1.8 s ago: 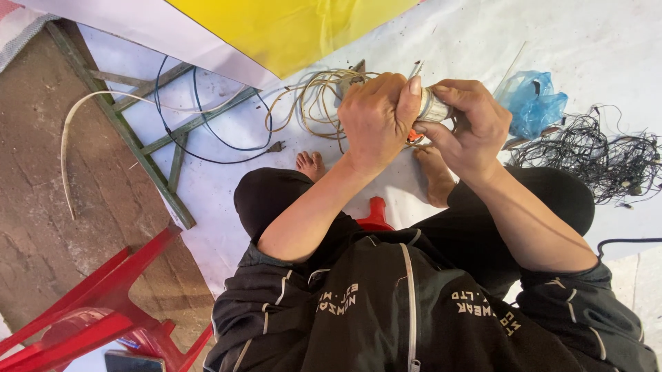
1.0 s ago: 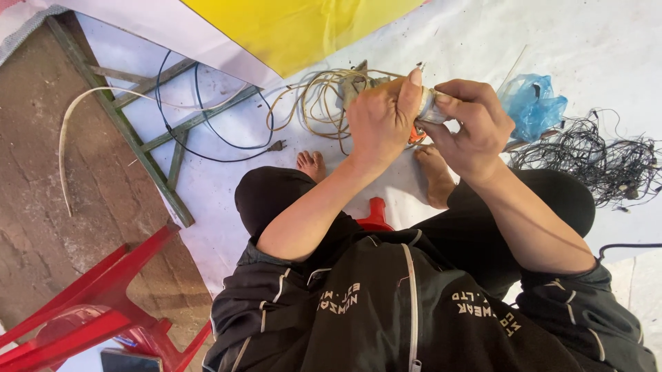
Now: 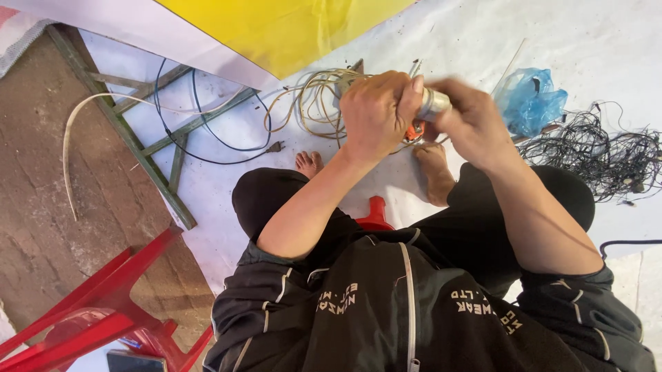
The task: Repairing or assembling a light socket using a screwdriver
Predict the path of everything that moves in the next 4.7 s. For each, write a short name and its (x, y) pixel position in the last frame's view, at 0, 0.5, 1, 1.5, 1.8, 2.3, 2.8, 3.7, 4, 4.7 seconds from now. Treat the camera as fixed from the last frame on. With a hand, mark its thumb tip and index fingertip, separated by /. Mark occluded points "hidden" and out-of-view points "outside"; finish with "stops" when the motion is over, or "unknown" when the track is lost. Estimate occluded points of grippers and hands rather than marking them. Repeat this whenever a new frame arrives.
white light socket with cord: (431, 103) (427, 103) (427, 103) (425, 103) (428, 110) (427, 112) (431, 115) (449, 100) (423, 94) (432, 102)
left hand: (421, 80)/(402, 106) (418, 77)/(395, 110) (412, 76)/(390, 110) (411, 74)/(391, 114) (416, 81)/(394, 117) (420, 83)/(394, 121) (429, 86)/(400, 120) (450, 140)/(447, 77) (438, 118)/(435, 76) (433, 125)/(431, 89)
right hand: (427, 106)/(417, 104) (423, 117)/(428, 101) (417, 144)/(426, 74) (425, 117)/(427, 99) (413, 129)/(431, 105) (408, 128)/(427, 106) (406, 119)/(436, 107) (438, 124)/(424, 116) (448, 110)/(421, 103) (466, 136)/(451, 65)

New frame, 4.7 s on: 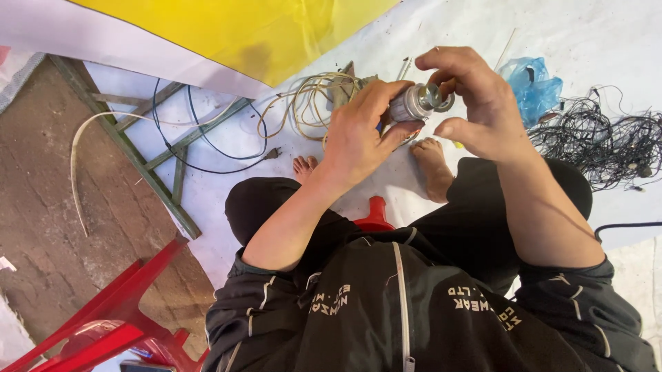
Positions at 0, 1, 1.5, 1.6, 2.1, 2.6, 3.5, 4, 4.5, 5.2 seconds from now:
left hand: (415, 125)/(410, 89) (410, 122)/(407, 90) (412, 124)/(409, 89) (413, 119)/(409, 89) (405, 118)/(411, 88) (412, 118)/(411, 91) (410, 115)/(407, 89) (395, 114)/(404, 86) (405, 119)/(411, 88) (416, 113)/(408, 88)
right hand: (443, 135)/(426, 65) (423, 144)/(423, 80) (423, 129)/(427, 89) (425, 147)/(422, 72) (429, 144)/(429, 72) (422, 141)/(427, 77) (419, 127)/(420, 87) (413, 126)/(419, 81) (416, 123)/(421, 79) (419, 125)/(416, 85)

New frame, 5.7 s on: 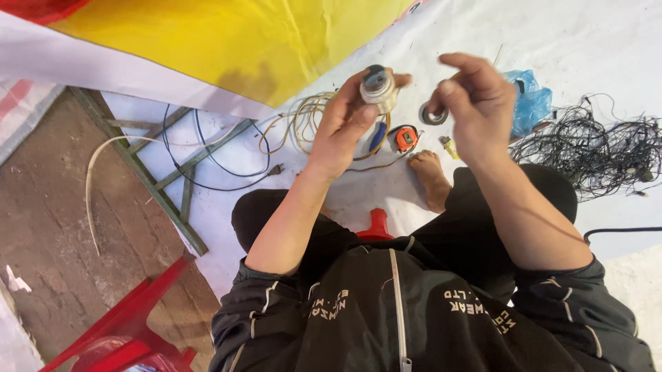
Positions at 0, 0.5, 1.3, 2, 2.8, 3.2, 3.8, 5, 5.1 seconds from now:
white light socket with cord: (378, 87) (383, 93) (346, 94) (339, 96) (386, 137) (342, 115) (290, 159) (301, 160) (308, 165)
blue and orange screwdriver: (381, 130) (381, 130) (381, 130) (381, 130) (381, 130) (381, 130) (381, 130) (503, 83) (530, 127)
left hand: (376, 108)/(390, 77) (374, 105)/(382, 68) (332, 103)/(346, 65) (324, 104)/(332, 63) (381, 155)/(396, 125) (349, 131)/(345, 88) (309, 165)/(310, 149) (336, 161)/(316, 151) (338, 158)/(323, 158)
right hand: (439, 80)/(440, 60) (381, 124)/(382, 130) (374, 139)/(365, 147) (378, 128)/(393, 131) (376, 142)/(372, 110) (380, 125)/(380, 99) (376, 160)/(378, 148) (479, 104)/(525, 85) (595, 157)/(589, 102)

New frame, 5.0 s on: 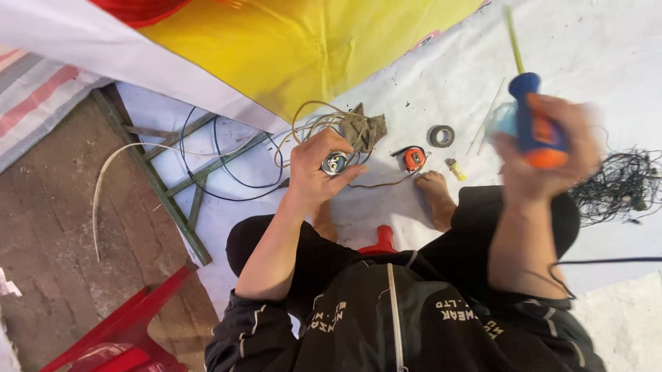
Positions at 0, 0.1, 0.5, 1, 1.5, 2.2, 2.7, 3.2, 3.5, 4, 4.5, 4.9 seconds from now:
white light socket with cord: (335, 162) (341, 167) (358, 160) (372, 150) (369, 147) (375, 156) (373, 159) (373, 158) (375, 164) (379, 166) (374, 159) (375, 155)
blue and orange screwdriver: (528, 98) (560, 123) (539, 184) (506, 203) (462, 241) (496, 233) (497, 238) (524, 233) (505, 238) (492, 236) (504, 197) (487, 209)
left hand: (367, 165)/(349, 155) (369, 161)/(356, 161) (374, 157)/(370, 156) (379, 149)/(381, 144) (402, 146)/(378, 143) (414, 159)/(385, 151) (410, 161)/(384, 152) (408, 159)/(385, 152) (410, 169)/(387, 157) (409, 162)/(386, 161) (404, 153)/(389, 152) (405, 162)/(391, 143)
right hand: (498, 120)/(542, 104) (613, 158)/(601, 117) (634, 219)/(606, 174) (548, 244)/(555, 211) (468, 299)/(502, 262) (547, 288)/(556, 249) (548, 300)/(557, 255) (591, 288)/(592, 247) (568, 292)/(567, 247) (534, 276)/(541, 247) (533, 233)/(548, 196) (481, 235)/(520, 206)

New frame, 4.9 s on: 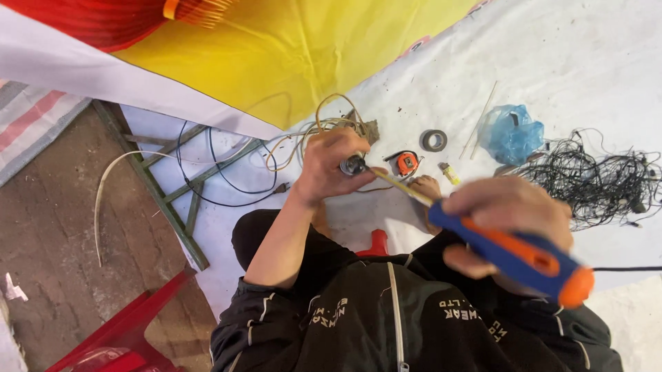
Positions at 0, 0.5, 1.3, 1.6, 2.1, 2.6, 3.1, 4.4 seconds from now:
white light socket with cord: (353, 164) (317, 138) (280, 115) (287, 115) (296, 111) (367, 132) (392, 114) (363, 158)
blue and orange screwdriver: (458, 220) (505, 142) (419, 128) (410, 139) (399, 106) (395, 128) (417, 121) (385, 141)
left hand: (383, 171)/(369, 152) (339, 149)/(314, 124) (257, 106)/(281, 94) (304, 130)/(287, 85) (318, 127)/(281, 82) (365, 160)/(348, 104) (386, 136)/(382, 133) (358, 187)/(353, 183)
right hand: (450, 248)/(482, 221) (497, 148)/(506, 133) (398, 137)/(405, 115) (415, 146)/(414, 138) (383, 119)/(404, 113) (362, 155)/(360, 124) (374, 133)/(393, 100) (356, 161)/(364, 147)

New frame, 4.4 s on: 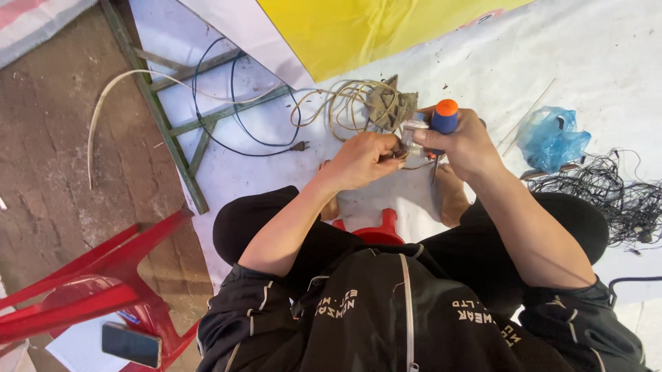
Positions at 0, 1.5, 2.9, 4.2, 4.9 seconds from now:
white light socket with cord: (414, 134) (438, 136) (442, 116) (447, 122) (454, 127)
blue and orange screwdriver: (444, 121) (491, 140) (509, 127) (504, 130) (501, 135)
left hand: (400, 165)/(394, 159) (444, 151)/(437, 122) (440, 123)/(432, 109) (454, 140)/(441, 110) (453, 138)/(447, 112)
right hand: (407, 136)/(415, 121) (441, 151)/(450, 119) (464, 128)/(475, 113) (450, 146)/(467, 109) (454, 143)/(472, 107)

